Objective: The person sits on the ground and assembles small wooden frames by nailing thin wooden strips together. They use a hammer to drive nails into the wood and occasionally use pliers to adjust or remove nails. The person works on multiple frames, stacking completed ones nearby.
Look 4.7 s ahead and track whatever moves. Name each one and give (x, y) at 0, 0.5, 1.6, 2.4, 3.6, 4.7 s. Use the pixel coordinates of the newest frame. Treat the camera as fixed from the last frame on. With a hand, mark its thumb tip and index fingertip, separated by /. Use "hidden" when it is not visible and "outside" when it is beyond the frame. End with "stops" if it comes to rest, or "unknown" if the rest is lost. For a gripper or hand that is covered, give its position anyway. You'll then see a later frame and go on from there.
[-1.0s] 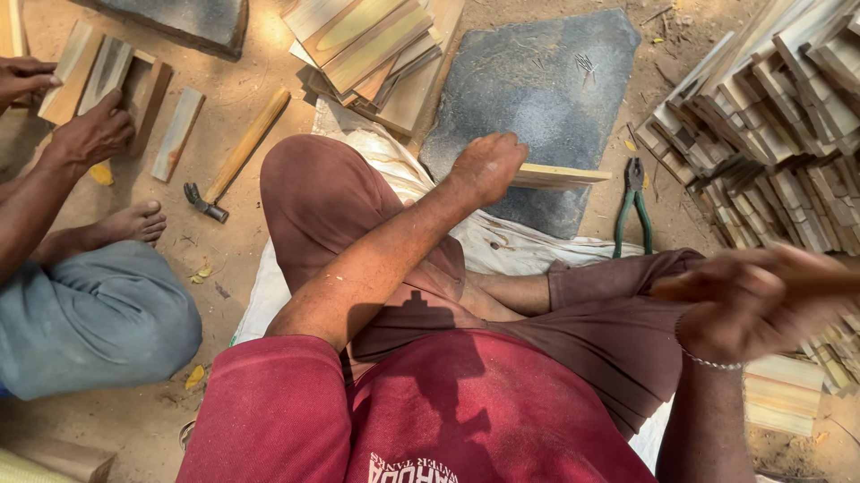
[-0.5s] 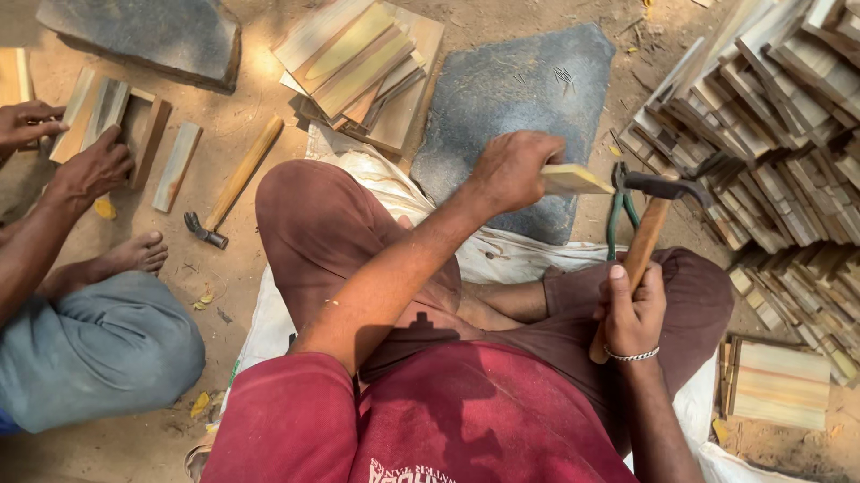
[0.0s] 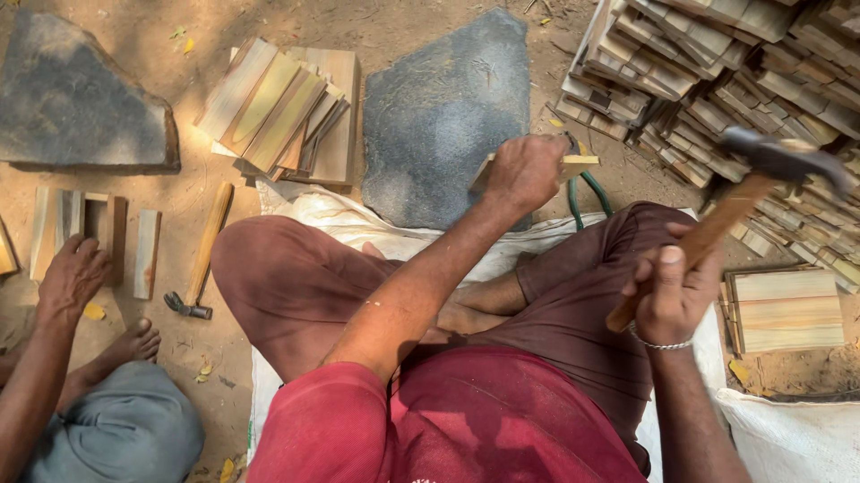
claw hammer with wooden handle: (711, 228) (683, 223) (522, 235) (502, 256) (504, 254) outside
pale wooden slatted frame panel: (544, 165) (555, 165) (471, 173) outside hidden hidden
left hand: (555, 163)/(558, 155) (555, 171)/(552, 161) (416, 189)/(420, 182) (393, 192)/(394, 179) (250, 245)/(224, 234) outside/(239, 432)
right hand: (674, 251)/(676, 233) (635, 243)/(634, 239) (515, 251)/(521, 259) outside (471, 268)/(482, 240) outside

